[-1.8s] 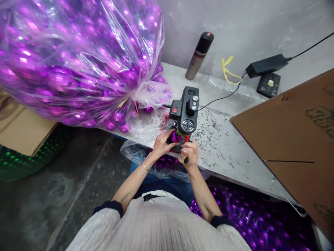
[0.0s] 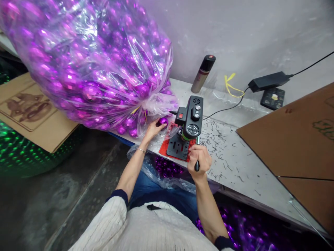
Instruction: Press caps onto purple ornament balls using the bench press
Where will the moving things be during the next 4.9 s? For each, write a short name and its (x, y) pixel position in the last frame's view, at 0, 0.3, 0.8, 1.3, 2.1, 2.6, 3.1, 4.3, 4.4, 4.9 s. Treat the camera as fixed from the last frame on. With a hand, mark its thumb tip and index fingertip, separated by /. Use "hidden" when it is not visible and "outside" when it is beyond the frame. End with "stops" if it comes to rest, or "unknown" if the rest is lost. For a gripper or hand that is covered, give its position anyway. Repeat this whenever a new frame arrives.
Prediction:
press lever with black grip: (197, 158) (197, 158) (205, 155) (201, 158) (196, 161) (194, 159) (197, 158) (197, 159) (199, 158) (200, 158)
purple ornament ball: (163, 122) (161, 126) (176, 141) (181, 143) (180, 143) (181, 142) (173, 176) hidden hidden hidden
purple ornament ball: hidden hidden hidden hidden hidden hidden hidden (164, 136) (171, 142) (196, 149)
left hand: (166, 125)/(163, 119) (160, 127)/(159, 122) (178, 146)/(174, 136) (183, 150)/(179, 137) (183, 151)/(179, 137) (183, 150)/(179, 136) (173, 162)/(171, 147) (165, 137)/(165, 129) (170, 143)/(169, 135) (160, 148)/(164, 143)
right hand: (193, 151)/(188, 156) (193, 151)/(189, 156) (200, 144)/(194, 151) unknown

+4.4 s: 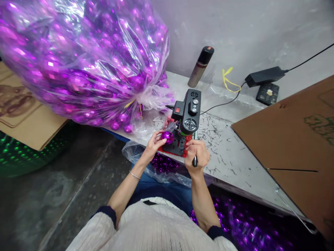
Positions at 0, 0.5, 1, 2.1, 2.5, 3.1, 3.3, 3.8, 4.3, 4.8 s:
purple ornament ball: (168, 137) (192, 144) (216, 150) (171, 137) (176, 139) (177, 139) (177, 140) (178, 139) (174, 156) hidden
left hand: (166, 139)/(165, 131) (156, 143)/(161, 139) (175, 168)/(178, 169) (175, 141)/(168, 131) (180, 145)/(175, 133) (181, 146)/(176, 134) (181, 146)/(176, 133) (181, 146)/(176, 134) (175, 163)/(175, 154) (161, 116)/(161, 113)
right hand: (191, 146)/(186, 151) (188, 145)/(187, 144) (210, 148)/(220, 143) (179, 167)/(179, 159) (186, 167)/(186, 158) (188, 151)/(183, 153) (187, 153)/(183, 154) (186, 154)/(183, 154) (194, 148)/(187, 154) (191, 149)/(185, 155)

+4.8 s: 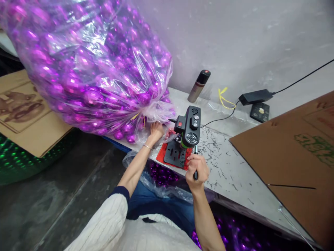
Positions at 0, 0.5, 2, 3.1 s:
purple ornament ball: hidden (164, 127) (176, 148) (179, 151)
left hand: (162, 127)/(163, 124) (169, 129)/(164, 123) (180, 154)/(175, 142) (181, 159)/(179, 144)
right hand: (193, 161)/(187, 167) (192, 161)/(186, 166) (197, 156)/(191, 162) (191, 164)/(185, 165)

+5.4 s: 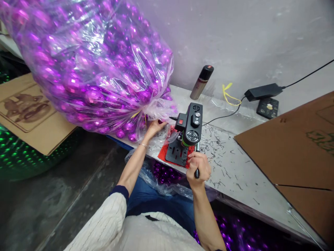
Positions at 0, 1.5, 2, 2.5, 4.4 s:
purple ornament ball: (160, 123) (179, 149) (180, 149) (180, 149) hidden
left hand: (166, 123)/(164, 119) (182, 156)/(178, 143) (184, 155)/(179, 143) (183, 155)/(179, 142) (162, 126)/(160, 122)

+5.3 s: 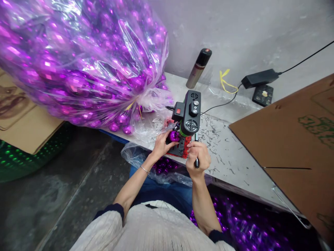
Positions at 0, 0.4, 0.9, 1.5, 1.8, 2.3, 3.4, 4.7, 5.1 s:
left hand: (178, 143)/(172, 130) (178, 145)/(174, 132) (172, 138)/(170, 129) (176, 143)/(172, 130) (178, 146)/(174, 132) (180, 148)/(175, 133) (180, 147)/(175, 133) unknown

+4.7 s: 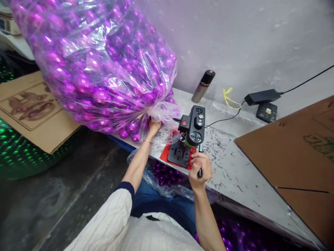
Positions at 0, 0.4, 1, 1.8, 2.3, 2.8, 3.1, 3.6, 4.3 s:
press lever with black grip: (200, 165) (200, 165) (207, 162) (198, 166) (196, 167) (204, 162) (201, 163) stops
purple ornament ball: hidden (162, 125) (177, 148) (181, 149) (181, 149) (181, 151) (178, 170) hidden hidden
right hand: (197, 159)/(190, 164) (197, 159)/(190, 164) (203, 153)/(196, 158) (195, 161)/(189, 162) (193, 163)/(188, 163) (201, 155)/(194, 159) (198, 157)/(191, 161) (196, 158)/(189, 162) (197, 159)/(190, 163)

